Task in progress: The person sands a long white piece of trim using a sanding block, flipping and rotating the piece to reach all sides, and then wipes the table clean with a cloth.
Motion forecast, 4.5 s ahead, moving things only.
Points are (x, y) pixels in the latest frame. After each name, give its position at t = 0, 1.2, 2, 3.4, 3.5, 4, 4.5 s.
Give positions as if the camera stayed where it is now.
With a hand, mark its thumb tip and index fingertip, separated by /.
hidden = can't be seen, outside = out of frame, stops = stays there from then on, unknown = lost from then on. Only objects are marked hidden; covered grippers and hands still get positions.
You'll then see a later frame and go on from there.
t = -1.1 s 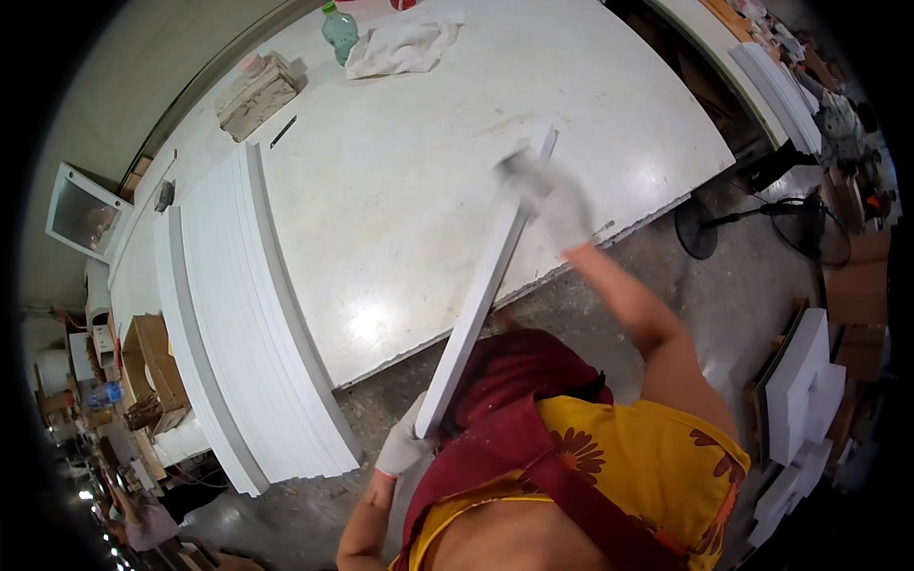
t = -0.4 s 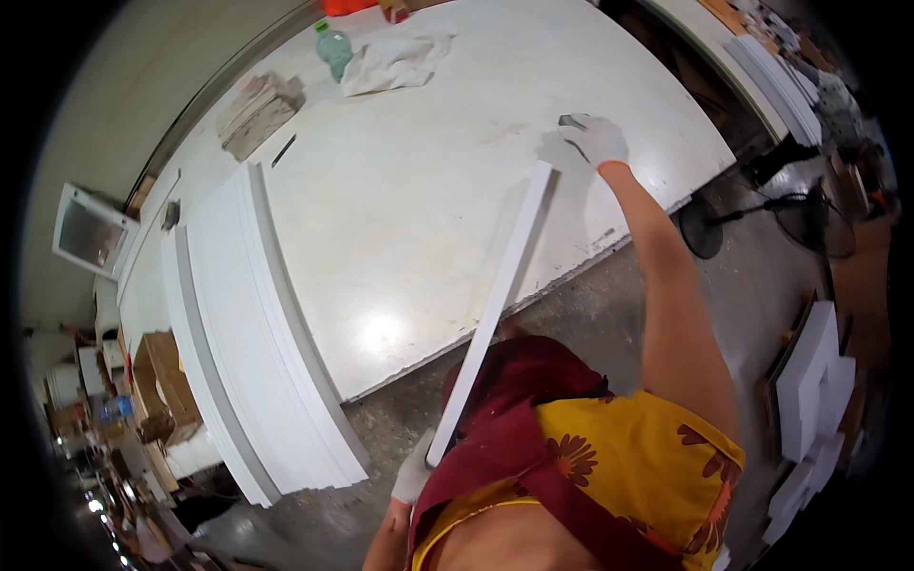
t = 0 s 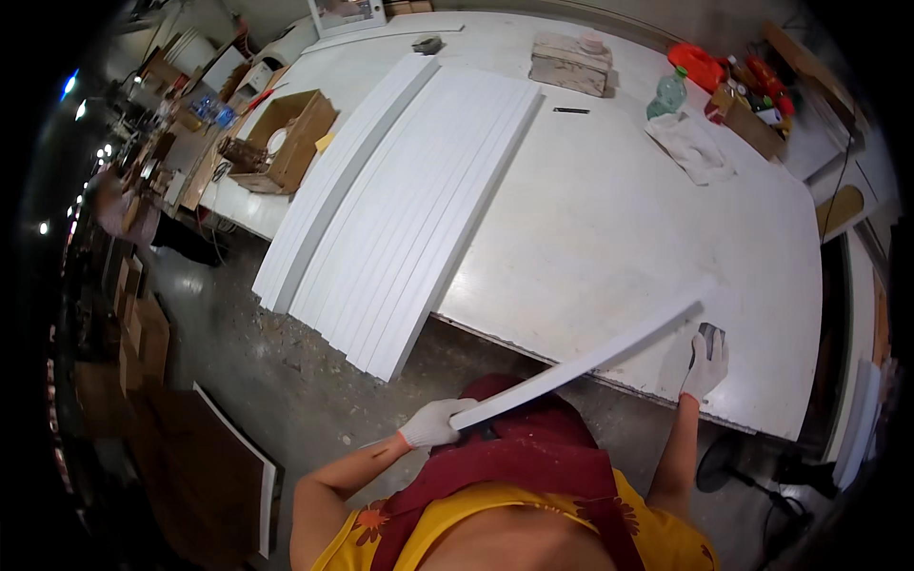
long white trim piece: (586, 363) (348, 182) (343, 165) stops
gray sanding block: (710, 338) (711, 338) (708, 322) (628, 321) (613, 305) (529, 193) (523, 183)
white cloth: (690, 147) (690, 147) (690, 147) (690, 147) (690, 147) (690, 147) (676, 167)
left hand: (460, 430)/(481, 411) (342, 216)/(336, 205) (419, 238)/(403, 212) (620, 346)/(617, 313) (618, 339)/(617, 308) (517, 198)/(501, 188) (524, 200)/(500, 179)
right hand: (701, 338)/(718, 331) (699, 339)/(716, 331) (702, 328)/(720, 321) (636, 327)/(643, 312) (622, 318)/(622, 300) (670, 193)/(685, 176) (641, 156)/(650, 143)

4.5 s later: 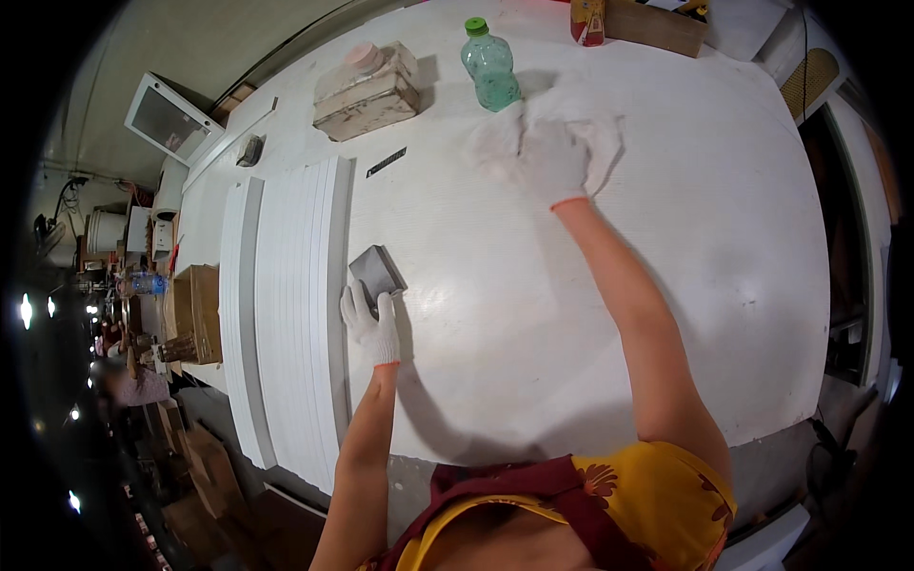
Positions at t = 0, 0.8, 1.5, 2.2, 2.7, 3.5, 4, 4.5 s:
gray sanding block: (377, 274) (378, 267) (374, 254) (363, 263) (365, 267) (353, 280) (370, 265) (367, 256)
white cloth: (560, 143) (676, 388) (645, 387) (529, 308) (811, 378) (758, 133) (764, 459) (750, 334)
left hand: (384, 296)/(355, 283) (384, 281)/(361, 266) (371, 271)/(352, 256) (361, 279)/(343, 266) (365, 289)/(346, 275) (354, 297)/(334, 284) (368, 284)/(350, 270) (377, 274)/(344, 255)
right hand: (500, 161)/(511, 130) (661, 399)/(666, 382) (630, 391)/(649, 376) (546, 328)/(541, 302) (802, 369)/(815, 361) (753, 143)/(759, 136) (776, 464)/(776, 467) (740, 320)/(749, 316)

